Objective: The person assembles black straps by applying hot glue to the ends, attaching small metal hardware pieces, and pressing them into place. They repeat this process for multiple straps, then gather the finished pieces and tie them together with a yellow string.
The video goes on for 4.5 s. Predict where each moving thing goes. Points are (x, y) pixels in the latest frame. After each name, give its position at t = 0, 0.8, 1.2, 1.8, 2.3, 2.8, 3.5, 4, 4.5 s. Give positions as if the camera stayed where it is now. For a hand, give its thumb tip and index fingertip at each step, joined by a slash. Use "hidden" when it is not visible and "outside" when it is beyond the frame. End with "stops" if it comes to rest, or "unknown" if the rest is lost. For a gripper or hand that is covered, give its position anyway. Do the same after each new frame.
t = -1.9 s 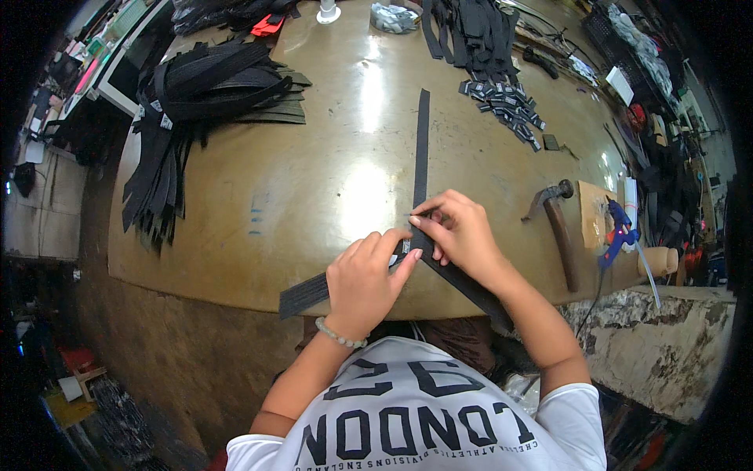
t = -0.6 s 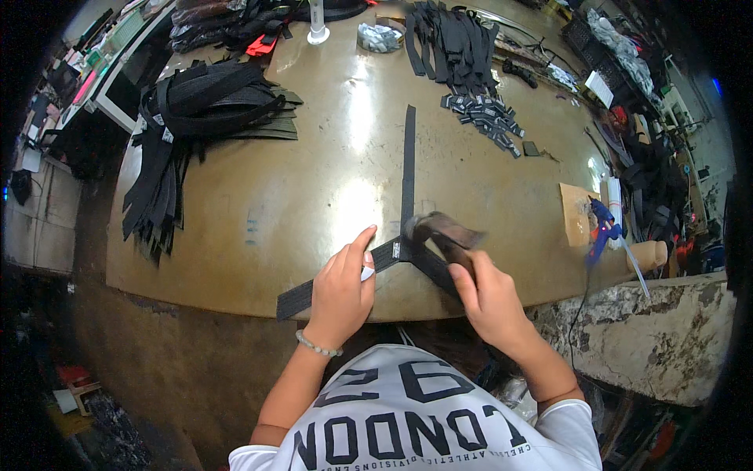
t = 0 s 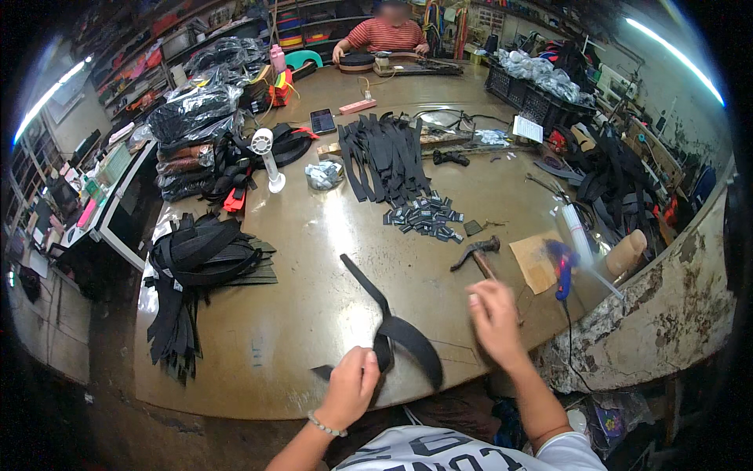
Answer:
blue hot glue gun: (562, 263) (562, 263) (562, 263) (562, 263) (562, 263) (562, 263) (562, 263) (528, 245) (422, 310)
Y-shaped black strap assembly: (387, 326) (383, 346) (367, 339) (371, 345) (375, 338) (375, 341) (377, 342) stops
left hand: (373, 361)/(368, 359) (372, 357)/(366, 357) (363, 348)/(355, 342) (361, 348)/(360, 339) (364, 348)/(358, 345) (368, 345)/(359, 339) (368, 351)/(377, 334) (367, 360)/(367, 350) (369, 359)/(369, 349)
right hand: (461, 304)/(457, 291) (362, 339)/(356, 328) (374, 342)/(360, 319) (387, 365)/(379, 351) (387, 340)/(385, 330) (392, 359)/(377, 344) (467, 392)/(463, 386) (533, 265)/(539, 247) (420, 325)/(431, 295)

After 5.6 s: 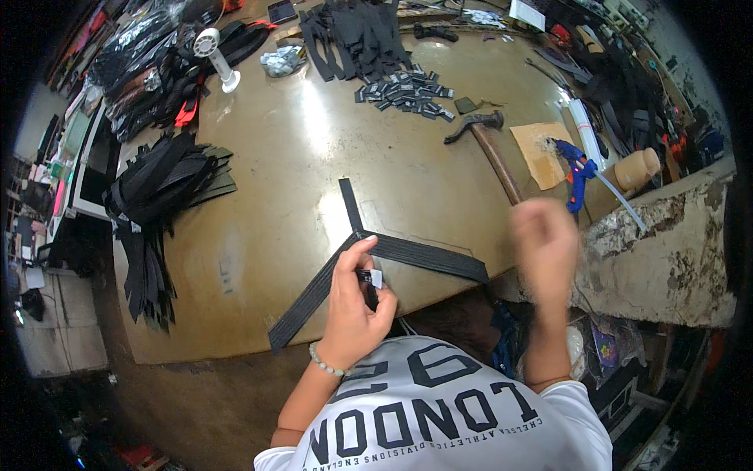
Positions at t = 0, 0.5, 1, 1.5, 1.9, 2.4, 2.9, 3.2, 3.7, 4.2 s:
small black-and-white label: (373, 278) (374, 259) (376, 265) (382, 277) (387, 277) (366, 243) (366, 243) (365, 243) (369, 243) (373, 243)
left hand: (379, 289)/(367, 238) (363, 276)/(360, 264) (369, 278)/(372, 269) (369, 278)/(382, 277) (378, 282)/(381, 275) (359, 246)/(348, 250) (353, 261)/(339, 246) (358, 264)/(352, 257) (357, 253)/(346, 249) (369, 252)/(365, 230)
right hand: (518, 217)/(519, 212) (389, 266)/(393, 256) (395, 276)/(388, 250) (408, 286)/(393, 270) (398, 279)/(388, 270) (372, 245)/(385, 246) (371, 245)/(386, 247) (371, 244)/(385, 245) (363, 236)/(354, 225) (437, 148)/(450, 128)

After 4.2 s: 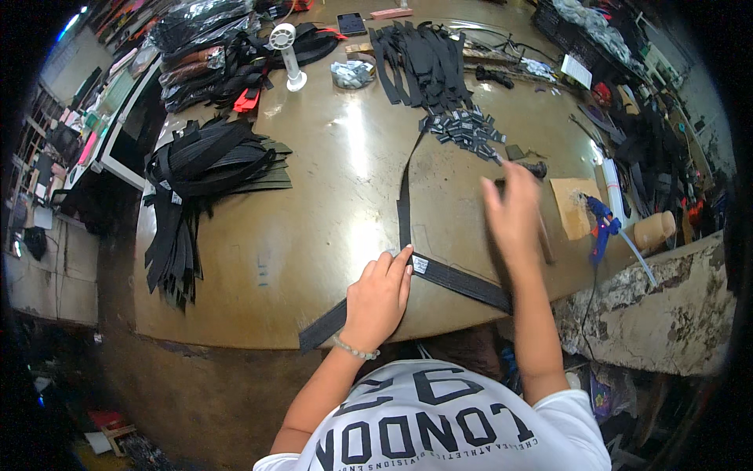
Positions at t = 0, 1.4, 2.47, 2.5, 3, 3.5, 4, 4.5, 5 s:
wooden-handled hammer: (541, 221) (528, 231) stops
Y-shaped black strap assembly: (408, 258) (406, 262) (191, 186) (191, 186) (142, 97) (159, 171) hidden hidden hidden
small black-and-white label: (420, 265) (420, 265) (203, 183) (204, 180) (153, 91) (166, 160) hidden hidden hidden
bundle of black and olive straps: (194, 174) (194, 174) (194, 174) (194, 174) (194, 174) (194, 174) (184, 185) (193, 178) (222, 200)
left hand: (410, 272)/(410, 251) (388, 280)/(381, 264) (194, 203)/(170, 194) (193, 202)/(169, 193) (139, 118)/(125, 115) (168, 185)/(148, 182) (200, 204)/(153, 188) (203, 224)/(170, 197) (221, 249)/(194, 205)
right hand: (486, 188)/(501, 171) (534, 244)/(547, 244) (534, 240)/(547, 238) (534, 239)/(547, 238) (535, 239)/(548, 237) (516, 195)/(536, 153) (206, 195)/(157, 148) (213, 192)/(215, 143) (258, 213)/(243, 158)

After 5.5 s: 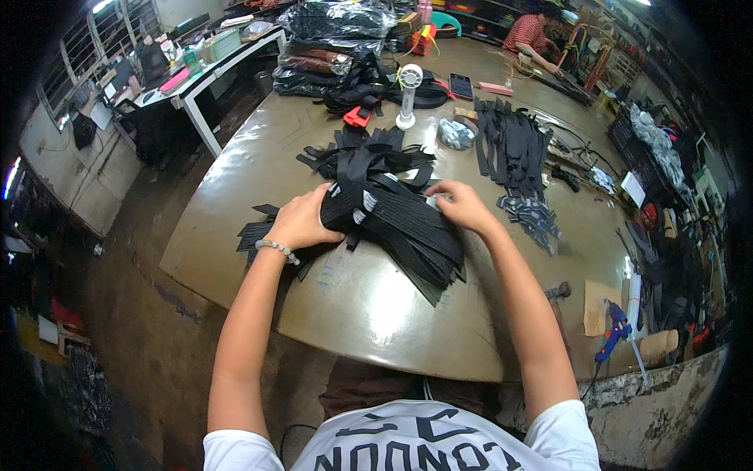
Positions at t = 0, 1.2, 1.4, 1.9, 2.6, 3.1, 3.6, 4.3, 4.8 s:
bundle of black and olive straps: (365, 203) (394, 224) (393, 222) (393, 222) (393, 222) (393, 222) (393, 222) (415, 238) (408, 235)
yellow string: hidden hidden hidden (272, 330) (357, 369) (472, 411) (427, 298) (413, 220) (405, 214)
left hand: (335, 237)/(329, 186) (364, 243)/(349, 185) (242, 293)/(215, 273) (280, 343)/(299, 332) (325, 375)/(315, 360) (401, 423)/(412, 367) (436, 318)/(429, 292) (381, 270)/(433, 217) (378, 263)/(410, 212)
right hand: (422, 201)/(424, 189) (393, 339)/(393, 314) (382, 409)/(373, 400) (378, 375)/(389, 369) (465, 405)/(453, 411) (577, 409)/(564, 411) (468, 325)/(469, 293) (453, 212)/(450, 220) (459, 214)/(459, 220)

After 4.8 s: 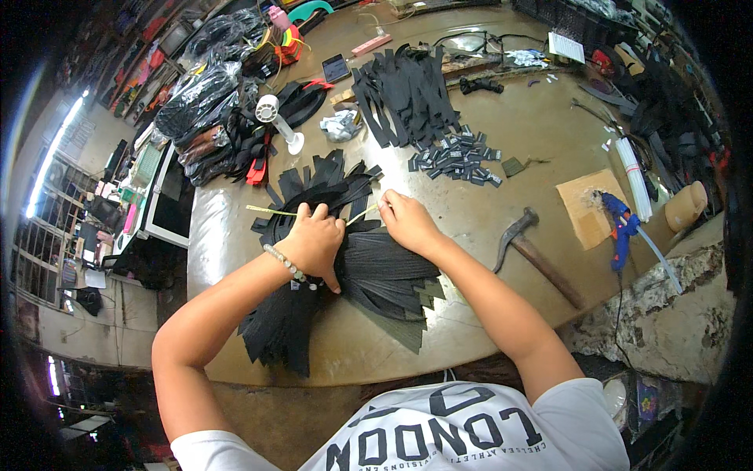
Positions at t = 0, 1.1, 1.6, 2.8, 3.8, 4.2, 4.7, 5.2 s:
bundle of black and olive straps: (341, 253) (337, 258) (346, 266) (271, 229) (324, 285) (321, 286) (325, 286) (330, 279)
yellow string: (353, 219) (361, 235) (291, 208) (287, 256) (324, 307) (325, 312) (345, 252) (348, 247)
left hand: (329, 293)/(333, 230) (329, 292)/(349, 247) (336, 304)/(351, 248) (239, 230)/(235, 181) (335, 244)/(319, 238) (339, 235)/(329, 233) (334, 274)/(332, 273) (341, 280)/(336, 279)
right hand: (380, 202)/(386, 205) (382, 208)/(389, 216) (381, 235)/(385, 234) (304, 377)/(298, 371) (350, 332)/(349, 325) (350, 317)/(344, 310) (342, 280)/(348, 281) (342, 264)/(348, 271)

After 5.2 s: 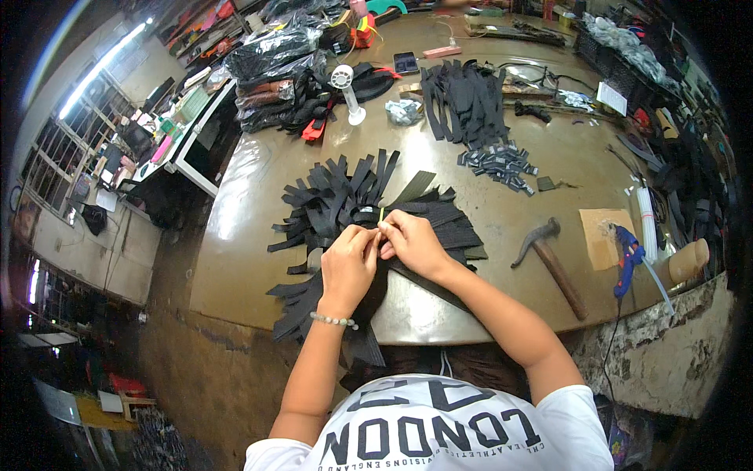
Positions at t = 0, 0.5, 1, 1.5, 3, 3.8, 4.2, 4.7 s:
yellow string: (380, 221) (373, 234) (364, 237) (360, 242) (370, 248) (375, 243) stops
left hand: (377, 238)/(372, 237) (368, 243)/(364, 245) (361, 241)/(357, 243) (361, 248)/(358, 249) (365, 251)/(362, 250) (365, 244)/(371, 253) (372, 247)/(374, 245) (371, 248)/(369, 242)
right hand: (381, 225)/(384, 234) (383, 284)/(376, 206) (374, 264)/(379, 217) (369, 243)/(367, 236) (378, 251)/(375, 243) (388, 244)/(388, 244) (380, 250)/(383, 248) (381, 248)/(376, 237)

